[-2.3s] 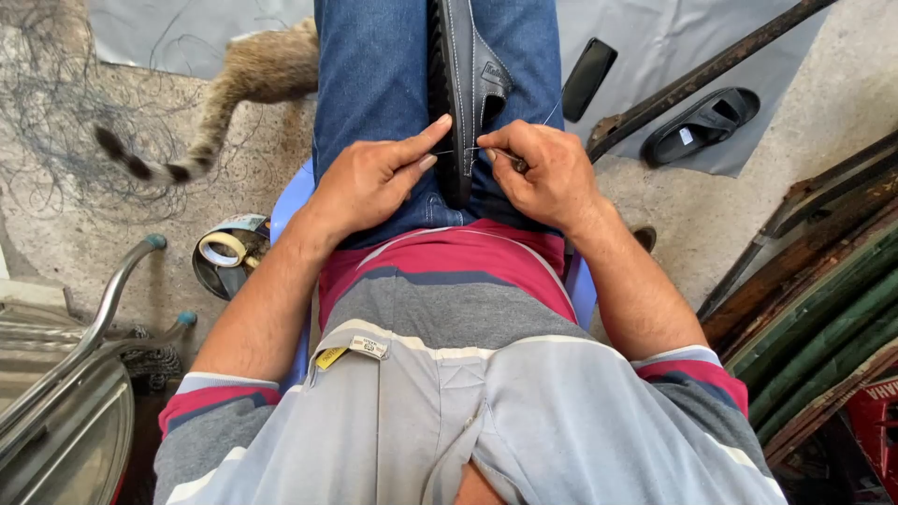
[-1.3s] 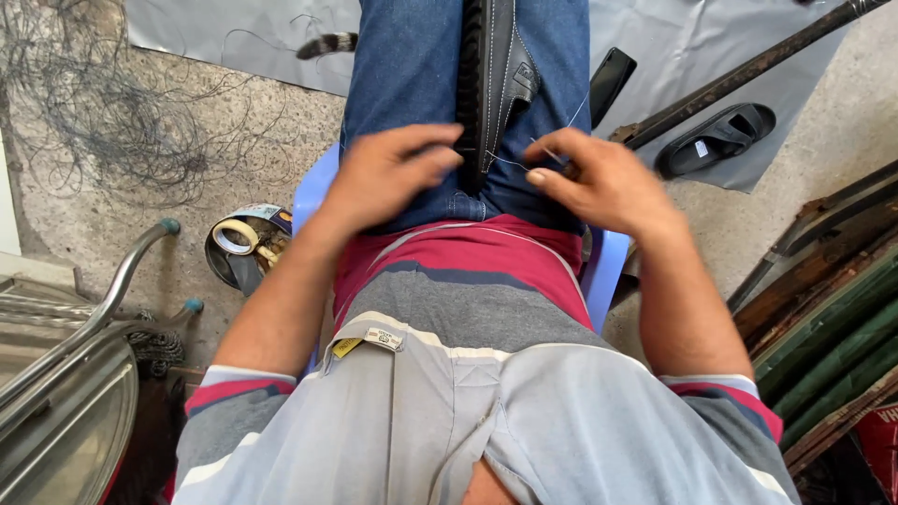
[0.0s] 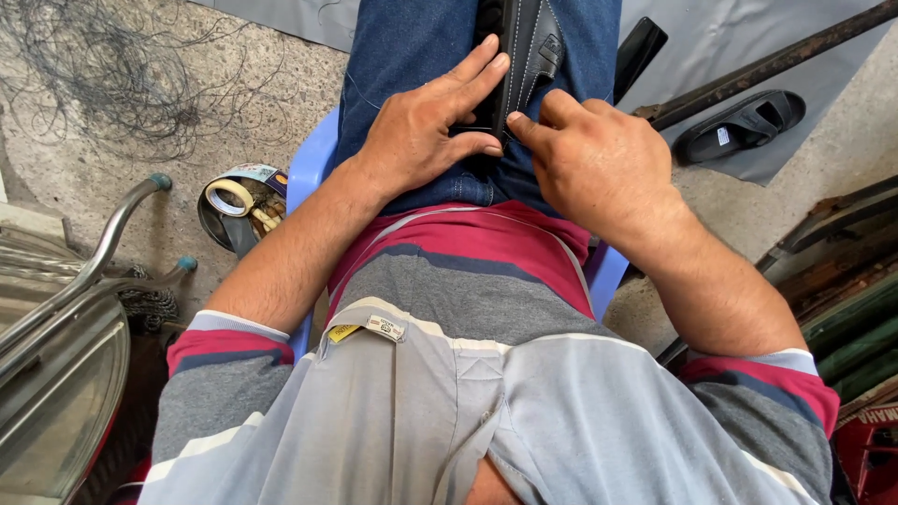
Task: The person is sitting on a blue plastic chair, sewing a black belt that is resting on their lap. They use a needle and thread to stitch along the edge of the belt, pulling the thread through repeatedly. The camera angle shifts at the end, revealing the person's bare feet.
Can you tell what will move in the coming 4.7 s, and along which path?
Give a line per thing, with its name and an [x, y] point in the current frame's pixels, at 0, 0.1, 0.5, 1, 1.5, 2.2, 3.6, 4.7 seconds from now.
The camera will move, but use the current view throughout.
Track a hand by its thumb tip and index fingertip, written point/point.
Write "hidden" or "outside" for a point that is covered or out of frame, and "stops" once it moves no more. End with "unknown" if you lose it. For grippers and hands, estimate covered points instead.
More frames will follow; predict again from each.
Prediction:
stitching awl: hidden hidden hidden hidden hidden hidden [511, 121] [552, 154]
thin pale sewing thread: [477, 129] hidden hidden hidden hidden hidden hidden [507, 143]
left hand: [498, 153]/[506, 62] [496, 153]/[504, 60] [502, 151]/[505, 59] [515, 160]/[504, 58] [505, 145]/[505, 59] [517, 153]/[510, 58] [466, 130]/[519, 69] [491, 161]/[499, 158]
right hand: [533, 147]/[513, 116] [535, 146]/[510, 115] [540, 129]/[511, 118] [533, 127]/[509, 116] [552, 139]/[511, 112] [534, 123]/[510, 111] [552, 155]/[512, 102] [520, 166]/[519, 155]

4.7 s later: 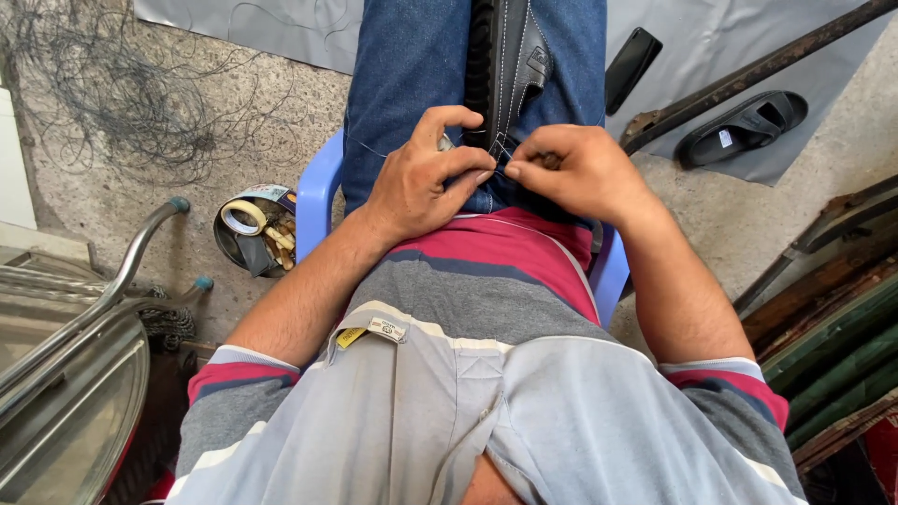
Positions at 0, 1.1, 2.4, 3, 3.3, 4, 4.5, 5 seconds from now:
stitching awl: [544, 160] [544, 120] hidden hidden hidden [510, 121] [516, 123] [541, 95]
thin pale sewing thread: [500, 151] [476, 134] [502, 131] hidden hidden [473, 136] [481, 123] [519, 117]
left hand: [484, 169]/[492, 165] [489, 180]/[475, 100] [487, 149]/[491, 70] [488, 151]/[496, 72] [494, 150]/[496, 72] [423, 152]/[426, 155] [468, 132]/[461, 102] [479, 128]/[509, 85]
right hand: [513, 174]/[512, 163] [520, 110]/[513, 102] [552, 131]/[509, 116] [544, 136]/[512, 116] [538, 125]/[508, 118] [522, 127]/[507, 107] [518, 138]/[504, 101] [599, 130]/[551, 85]

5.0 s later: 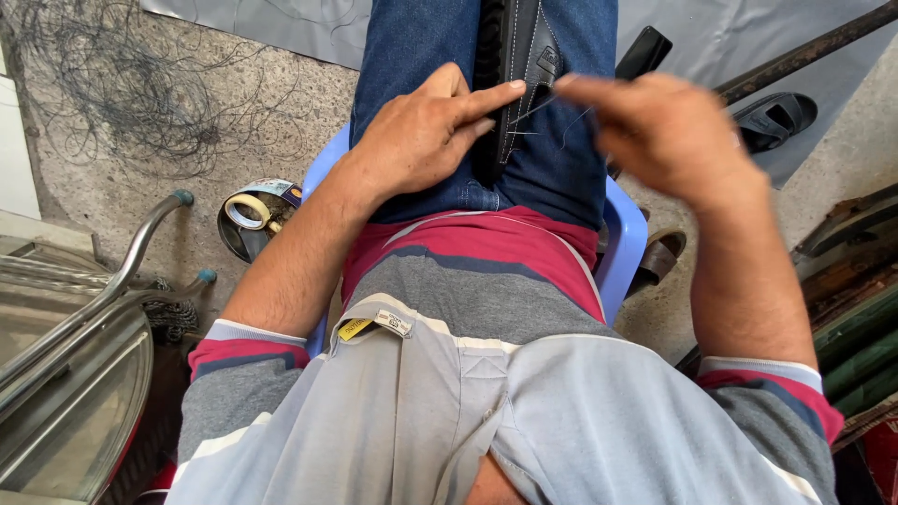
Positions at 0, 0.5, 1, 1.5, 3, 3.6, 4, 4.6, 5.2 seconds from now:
stitching awl: [550, 95] [609, 138] [579, 124] [551, 100] [561, 125] hidden hidden hidden [524, 117]
thin pale sewing thread: [528, 118] [552, 131] [536, 128] [524, 130] [499, 125] [517, 124] [517, 124] [517, 124] [496, 126]
left hand: [487, 128]/[518, 86] [530, 129]/[532, 118] [525, 128]/[529, 116] [508, 156]/[512, 148] [475, 140]/[498, 92] [472, 115]/[471, 55] [499, 145]/[502, 64] [503, 145]/[507, 68] [511, 142]/[512, 65]
right hand: [608, 132]/[561, 86] [578, 165]/[582, 89] [541, 141]/[545, 84] [545, 101]/[569, 117] [525, 118]/[528, 110] [561, 123]/[524, 105] [569, 122]/[523, 105] [555, 125]/[523, 106] [542, 116]/[520, 107]

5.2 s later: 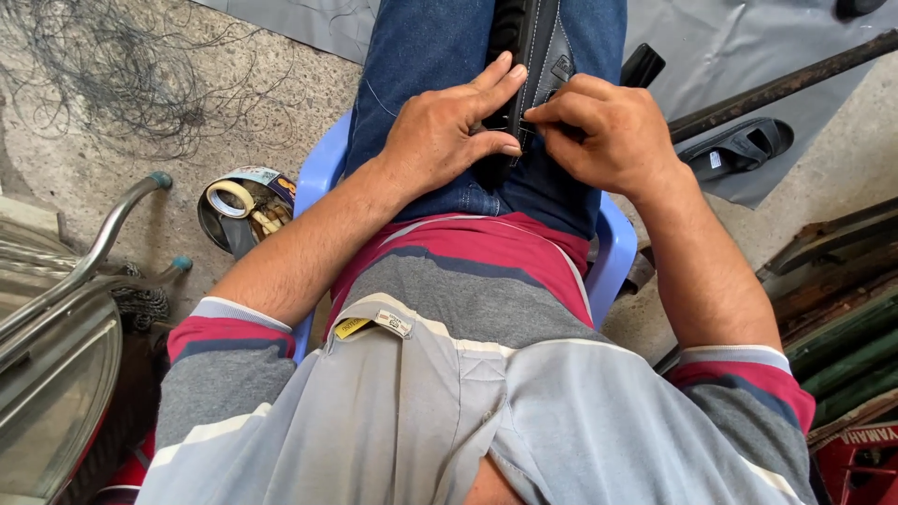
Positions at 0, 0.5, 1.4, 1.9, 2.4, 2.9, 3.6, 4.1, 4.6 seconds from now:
stitching awl: [533, 125] [519, 120] [551, 114] [568, 111] [620, 137] [600, 133] [575, 128] [570, 144] [572, 118]
thin pale sewing thread: [506, 131] [489, 131] [522, 128] [542, 127] [578, 130] [531, 136] [541, 136] [531, 136] [511, 119]
left hand: [516, 148]/[523, 71] [467, 143]/[469, 135] [477, 128]/[536, 69] [498, 122]/[528, 85] [549, 129]/[549, 116] [517, 160]/[518, 148] [476, 131]/[491, 91] [474, 152]/[473, 150] [502, 169]/[495, 71]
right hand: [551, 125]/[530, 114] [543, 131]/[527, 113] [554, 143]/[520, 105] [615, 143]/[581, 98] [629, 147]/[610, 94] [539, 137]/[545, 129] [561, 124]/[567, 110] [550, 146]/[554, 127] [542, 109]/[541, 101]

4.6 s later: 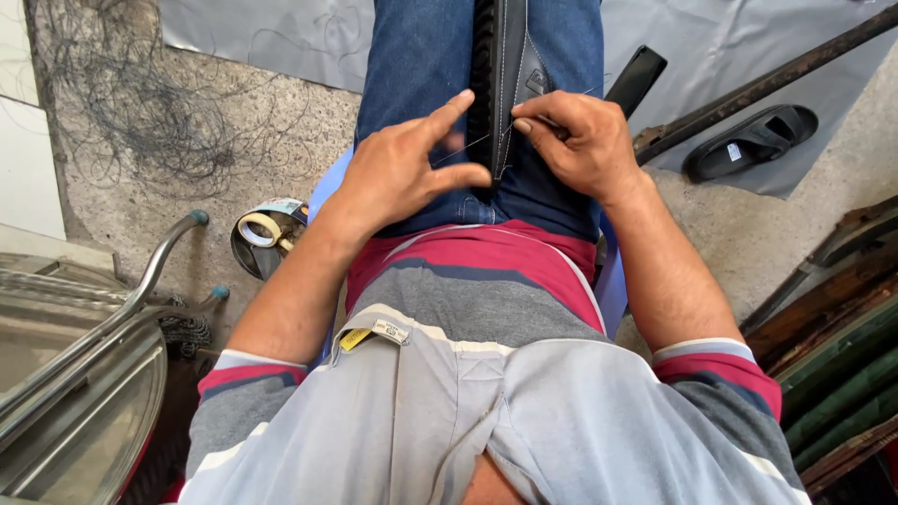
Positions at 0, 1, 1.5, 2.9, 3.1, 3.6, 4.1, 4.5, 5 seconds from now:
stitching awl: [550, 126] hidden hidden [505, 121] [509, 123] [516, 127] [541, 112] [562, 100] [671, 84]
thin pale sewing thread: [491, 133] [507, 133] [507, 133] [465, 154] [460, 151] [488, 131] [517, 127] [538, 125] [519, 131]
left hand: [485, 181]/[471, 91] [496, 164]/[494, 77] [492, 156]/[492, 79] [432, 185]/[442, 172] [422, 178]/[436, 164] [479, 143]/[487, 139] [469, 141]/[515, 85] [519, 164]/[518, 92] [502, 128]/[506, 121]
right hand: [521, 121]/[519, 113] [550, 130]/[512, 117] [558, 129]/[512, 117] [525, 127]/[510, 111] [525, 130]/[513, 111] [522, 132]/[506, 112] [548, 151]/[509, 112] [606, 124]/[571, 84] [533, 136]/[573, 150]

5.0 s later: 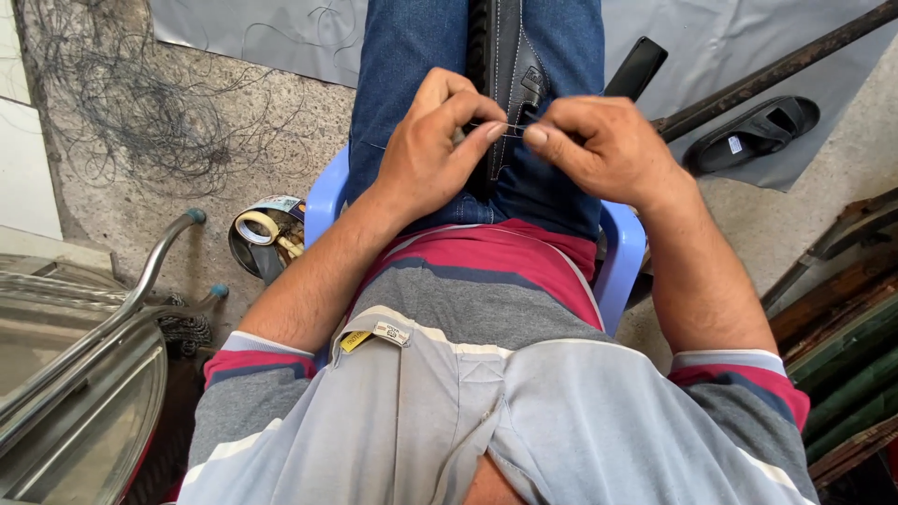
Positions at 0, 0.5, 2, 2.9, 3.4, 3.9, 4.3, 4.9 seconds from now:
black sandal with white stitching: [505, 76] [502, 81] [492, 78] [501, 101] [499, 84] [494, 76] [505, 78] [510, 91]
stitching awl: [670, 80] [791, 62] [552, 110] [525, 220] [526, 140] [547, 155] [547, 126] [534, 142]
thin pale sewing thread: [515, 130] [513, 148] [483, 131] [352, 172] stops
left hand: [497, 127]/[501, 120] [483, 176]/[488, 171] [432, 155]/[446, 104] [492, 192]/[476, 102] [484, 173]/[451, 87] [489, 197]/[456, 94] [492, 190]/[482, 91] [506, 200]/[491, 104]
right hand: [529, 135]/[571, 148] outside/[836, 14] [519, 108]/[522, 101] [504, 225]/[501, 218] [516, 139]/[502, 126] [508, 162]/[500, 120] [508, 133]/[497, 94] [558, 154]/[522, 126]

